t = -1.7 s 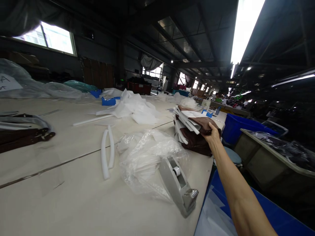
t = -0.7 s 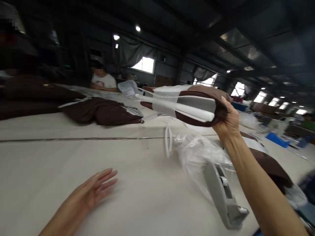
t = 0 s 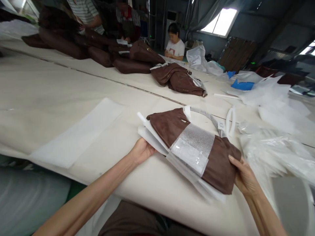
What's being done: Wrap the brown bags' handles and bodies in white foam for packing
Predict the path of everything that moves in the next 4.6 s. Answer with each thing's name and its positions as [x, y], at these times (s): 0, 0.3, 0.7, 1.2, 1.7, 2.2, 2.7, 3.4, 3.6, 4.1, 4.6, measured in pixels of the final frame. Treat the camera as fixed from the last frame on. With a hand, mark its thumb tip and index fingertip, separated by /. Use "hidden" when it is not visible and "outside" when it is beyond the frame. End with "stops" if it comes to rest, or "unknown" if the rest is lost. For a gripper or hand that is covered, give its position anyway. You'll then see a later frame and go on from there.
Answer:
folded brown handbag: [192, 148] [192, 154] [195, 155] [195, 156] [194, 155] [193, 154] [193, 154] [195, 151] [196, 151] [195, 156] [194, 154]
white foam wrapping strip: [192, 148] [197, 156] [199, 158] [198, 160] [197, 159] [198, 159] [198, 159] [197, 156] [198, 159] stops
left hand: [158, 132]/[162, 133] [148, 174]/[139, 183] [172, 174]/[180, 156] [177, 168]/[178, 168] [176, 168]/[178, 165] [178, 168]/[175, 167] [178, 167]/[173, 164] [177, 167]/[172, 165] [178, 167]/[174, 166] [182, 174]/[175, 169] [176, 172]/[173, 171]
right hand: [230, 157]/[227, 151] [235, 163]/[234, 157] [205, 190]/[205, 168] [202, 179]/[202, 170] [208, 175]/[211, 176] [217, 178]/[217, 176] [210, 180]/[213, 181] [203, 179]/[200, 175] [202, 183]/[196, 176] [203, 205]/[197, 205] [200, 166]/[200, 168]

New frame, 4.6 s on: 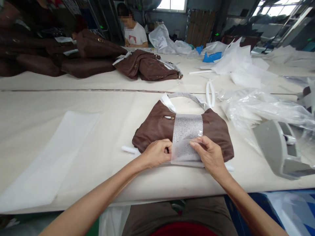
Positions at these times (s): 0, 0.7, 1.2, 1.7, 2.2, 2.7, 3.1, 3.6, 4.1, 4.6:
white foam wrapping strip: [188, 138] [188, 137] [189, 141] [189, 147] [189, 143] [189, 143] [188, 136] [187, 134] [188, 133] [189, 135]
left hand: [173, 157]/[170, 158] [172, 156]/[179, 155] [179, 159]/[180, 158] [176, 158]/[188, 160] [178, 159]/[187, 161] [180, 160]/[187, 159] [176, 159]/[181, 164] [180, 150]/[175, 153] [179, 154]/[189, 152] [180, 155]/[190, 149]
right hand: [192, 143]/[193, 145] [196, 146]/[197, 151] [202, 184]/[195, 184] [189, 208]/[180, 208] [185, 198]/[174, 191] [184, 196]/[179, 203] [184, 146]/[187, 149] [186, 142]/[191, 143] [187, 142]/[190, 141] [196, 133]/[197, 135]

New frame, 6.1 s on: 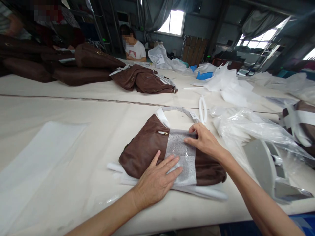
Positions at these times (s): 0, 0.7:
left hand: [170, 177]/[181, 169] [176, 187]/[184, 170]
right hand: [186, 140]/[189, 136] [195, 198]/[189, 174]

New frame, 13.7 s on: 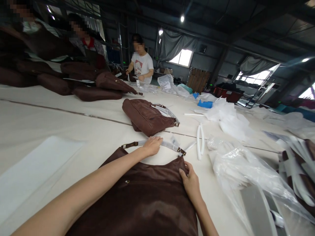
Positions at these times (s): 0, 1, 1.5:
brown shoulder bag: [140, 197] [143, 201] [136, 205]
left hand: [157, 146]/[162, 143] [165, 129]/[166, 129] unknown
right hand: [181, 169]/[183, 162] [198, 154]/[188, 151] [184, 176]/[186, 175]

